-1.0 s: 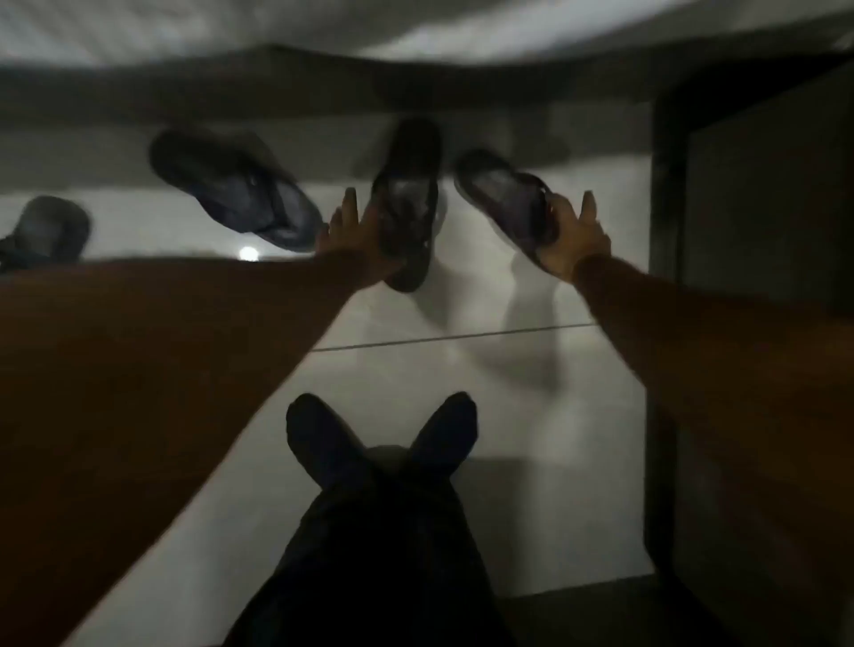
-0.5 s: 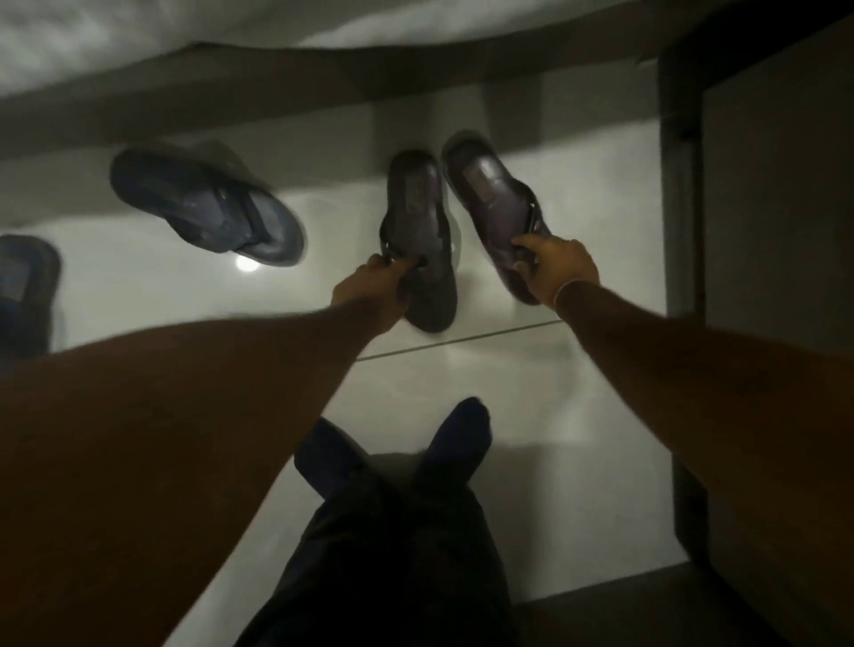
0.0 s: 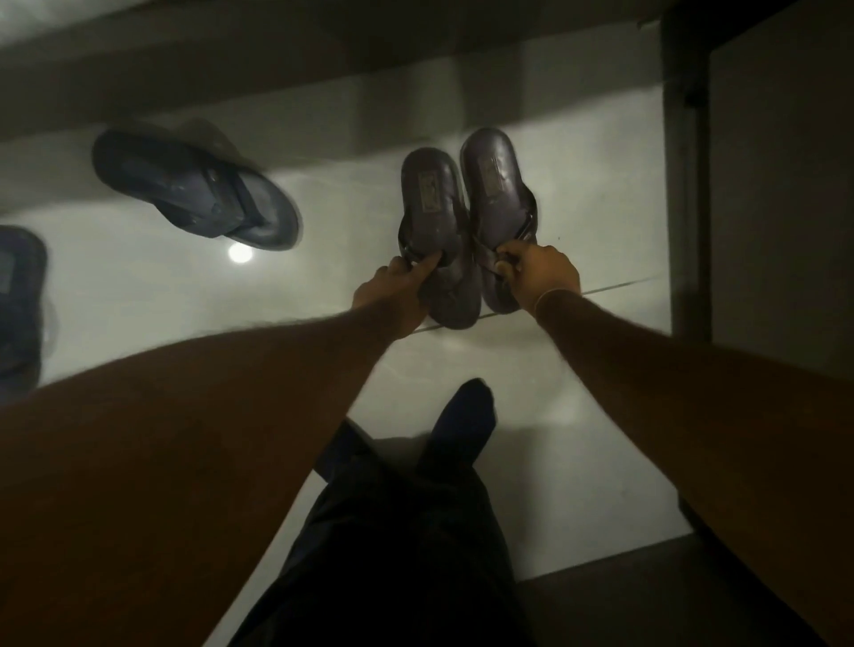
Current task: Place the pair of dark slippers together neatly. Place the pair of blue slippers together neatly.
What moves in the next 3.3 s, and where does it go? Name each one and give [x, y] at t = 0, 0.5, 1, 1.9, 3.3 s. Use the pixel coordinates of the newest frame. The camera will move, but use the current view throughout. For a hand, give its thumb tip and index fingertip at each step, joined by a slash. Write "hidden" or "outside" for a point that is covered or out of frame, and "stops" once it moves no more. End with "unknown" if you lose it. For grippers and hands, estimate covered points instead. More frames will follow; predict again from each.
blue slipper: [198, 189] [198, 189] [198, 189] [198, 189] [117, 303]
blue slipper: [16, 310] [16, 310] [16, 310] [16, 310] [56, 318]
left hand: [436, 304]/[436, 250] [436, 304]/[433, 240] [436, 306]/[433, 240] [16, 418]/outside [59, 386]/[31, 335]
right hand: [501, 262]/[502, 257] [500, 259]/[498, 254] [501, 269]/[499, 263] [292, 295]/[288, 229] [105, 355]/[112, 337]

